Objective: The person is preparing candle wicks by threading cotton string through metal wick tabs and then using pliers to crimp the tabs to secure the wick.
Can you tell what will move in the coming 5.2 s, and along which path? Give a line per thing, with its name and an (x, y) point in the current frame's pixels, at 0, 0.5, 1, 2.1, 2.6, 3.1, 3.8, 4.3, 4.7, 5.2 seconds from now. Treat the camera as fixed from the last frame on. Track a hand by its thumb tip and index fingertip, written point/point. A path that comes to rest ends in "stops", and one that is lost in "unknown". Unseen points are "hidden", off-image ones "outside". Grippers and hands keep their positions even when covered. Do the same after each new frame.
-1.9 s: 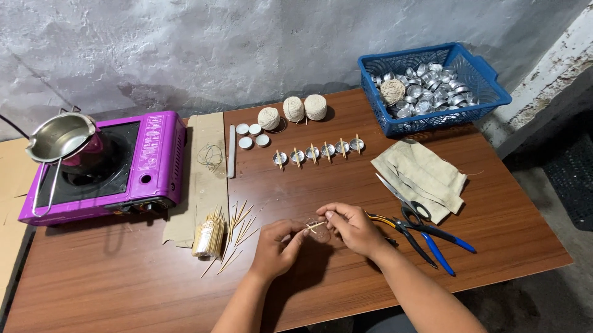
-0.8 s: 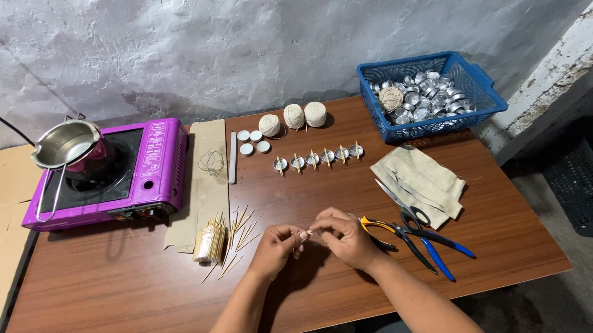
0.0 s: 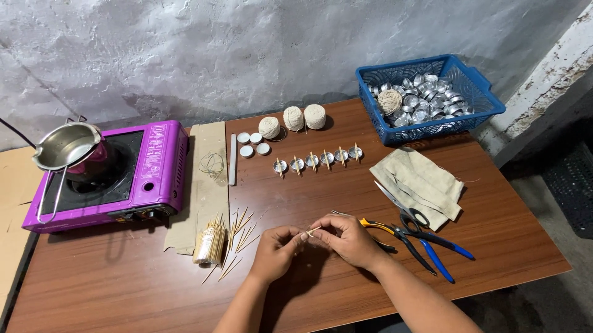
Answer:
left hand: (306, 236)/(308, 242) (305, 243)/(307, 246) (304, 244)/(307, 248) (306, 246)/(305, 249) (302, 236)/(300, 238) (305, 229)/(305, 223) (305, 234)/(299, 229) (310, 236)/(303, 231) (310, 238)/(303, 237) (310, 237)/(301, 237)
right hand: (313, 233)/(309, 230) (309, 240)/(313, 234) (310, 244)/(309, 238) (312, 241)/(313, 239) (321, 233)/(312, 215) (311, 230)/(309, 225) (318, 225)/(316, 224) (310, 236)/(307, 228) (312, 232)/(312, 232) (314, 230)/(312, 230)

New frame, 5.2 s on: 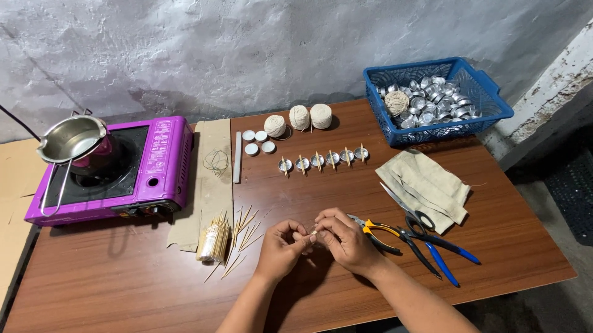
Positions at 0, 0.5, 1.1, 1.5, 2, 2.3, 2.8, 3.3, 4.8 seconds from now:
toothpick pair with wick: (312, 235) (307, 222) (293, 214) (296, 214) (294, 216) (294, 215) (297, 217) (292, 215) (271, 205)
coil of thin wire: (314, 244) (317, 232) (321, 246) (325, 255) stops
aluminum tealight cup: hidden hidden hidden hidden hidden hidden hidden (434, 98) (290, 190)
left hand: (315, 237)/(306, 237) (304, 231)/(302, 225) (294, 223)/(288, 219) (296, 223)/(293, 214) (294, 224)/(293, 222) (295, 223)/(293, 222) (298, 225)/(295, 223) (293, 224)/(291, 222) (273, 213)/(271, 212)
right hand: (319, 230)/(318, 230) (317, 230)/(312, 217) (319, 244)/(314, 235) (325, 255)/(315, 235) (428, 105)/(425, 100) (404, 112)/(406, 116) (406, 103)/(405, 113) (439, 92)/(446, 95) (294, 197)/(290, 188)

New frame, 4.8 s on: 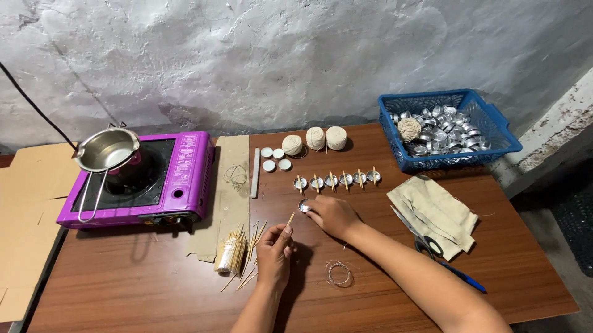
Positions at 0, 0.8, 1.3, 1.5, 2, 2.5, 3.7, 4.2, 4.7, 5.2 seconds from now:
toothpick pair with wick: (289, 222) (290, 222) (297, 226) (298, 226) (303, 206) stops
coil of thin wire: (339, 274) (339, 274) (339, 274) (339, 274) (339, 274) (339, 274) (344, 279) (368, 330) stops
left hand: (290, 229)/(287, 228) (291, 230)/(288, 229) (296, 233)/(297, 232) (297, 234)/(296, 232) (300, 234)/(299, 229) (303, 235)/(301, 231) (345, 298)/(325, 245) (347, 281)/(338, 278) (345, 281)/(332, 281) (336, 277)/(327, 282)
right hand: (308, 214)/(305, 206) (297, 210)/(306, 201) (297, 245)/(292, 244) (296, 243)/(296, 254) (306, 215)/(305, 224) (304, 216)/(305, 226) (346, 279)/(349, 257) (358, 270)/(351, 263) (358, 278)/(354, 273) (375, 278)/(369, 273)

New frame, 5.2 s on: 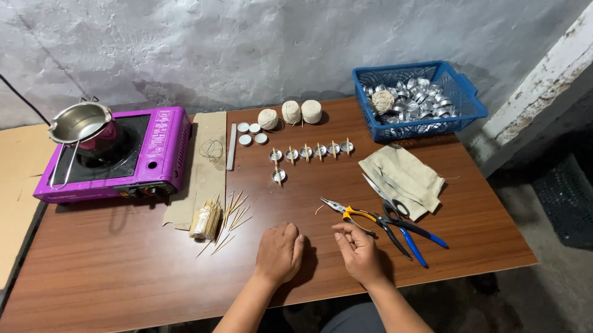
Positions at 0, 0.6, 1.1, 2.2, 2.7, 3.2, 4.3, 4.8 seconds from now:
pair of wooden toothpicks: hidden hidden hidden hidden hidden (233, 211) (278, 231) (282, 223)
left hand: (301, 236)/(294, 242) (306, 238)/(296, 241) (302, 235)/(291, 239) (227, 227)/(232, 224) (228, 226)/(234, 224) (231, 224)/(238, 226) (278, 224)/(280, 219) (276, 222)/(279, 217)
right hand: (337, 235)/(332, 231) (323, 246)/(318, 238) (333, 242)/(323, 234) (332, 238)/(329, 235) (332, 237)/(328, 235) (333, 237)/(329, 235) (333, 237)/(329, 236) (337, 233)/(337, 221)

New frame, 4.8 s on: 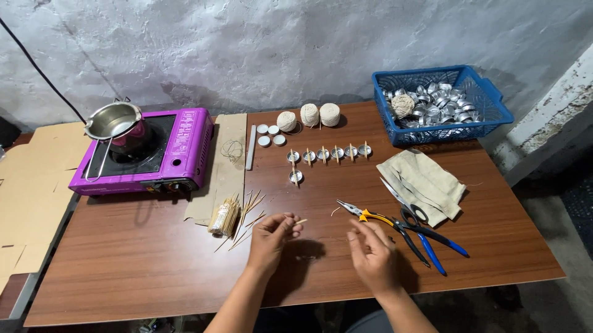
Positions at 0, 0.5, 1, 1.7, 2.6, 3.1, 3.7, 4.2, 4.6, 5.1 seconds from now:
short cotton wick piece: (335, 211) (334, 212) (333, 212) (301, 214) (301, 214) (300, 215) (300, 218) (299, 220) (298, 221) hidden
left hand: (292, 221)/(295, 217) (307, 227)/(308, 221) (300, 222)/(302, 218) (301, 222)/(302, 217) (299, 227)/(299, 218) (298, 228)/(299, 217) (301, 226)/(302, 219) (300, 227)/(303, 227) stops
right hand: (352, 234)/(352, 223) (311, 218)/(308, 217) (339, 214)/(336, 211) (306, 211)/(304, 209) (306, 216)/(304, 207) (303, 219)/(298, 207) (306, 218)/(301, 217) (305, 220)/(299, 208) (304, 221)/(299, 207) (302, 217)/(301, 218)

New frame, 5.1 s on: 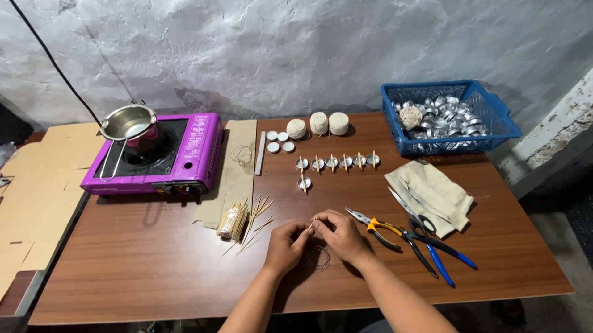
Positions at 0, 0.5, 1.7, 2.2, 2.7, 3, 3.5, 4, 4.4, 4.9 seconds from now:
pair of wooden toothpicks: (310, 227) (308, 226) (307, 221) (313, 221) (312, 225) (310, 227) (309, 221) (314, 225) (327, 235) (328, 236)
short cotton wick piece: hidden hidden (308, 223) (314, 220) (312, 225) (310, 227) (307, 227) (313, 230) (325, 239) (327, 240)
left hand: (311, 231)/(314, 230) (311, 232)/(311, 226) (309, 229)/(311, 226) (309, 232)/(312, 228) (313, 230)/(314, 227) (312, 229)/(314, 228) (308, 225)/(310, 226) (315, 231)/(315, 231) (323, 240)/(323, 241) (323, 241)/(326, 240)
right hand: (313, 223)/(311, 224) (312, 223)/(308, 222) (320, 219)/(315, 213) (314, 220)/(312, 218) (316, 220)/(311, 222) (314, 220)/(311, 223) (370, 228)/(367, 219) (336, 236)/(331, 236) (334, 225)/(328, 227) (333, 225)/(325, 221)

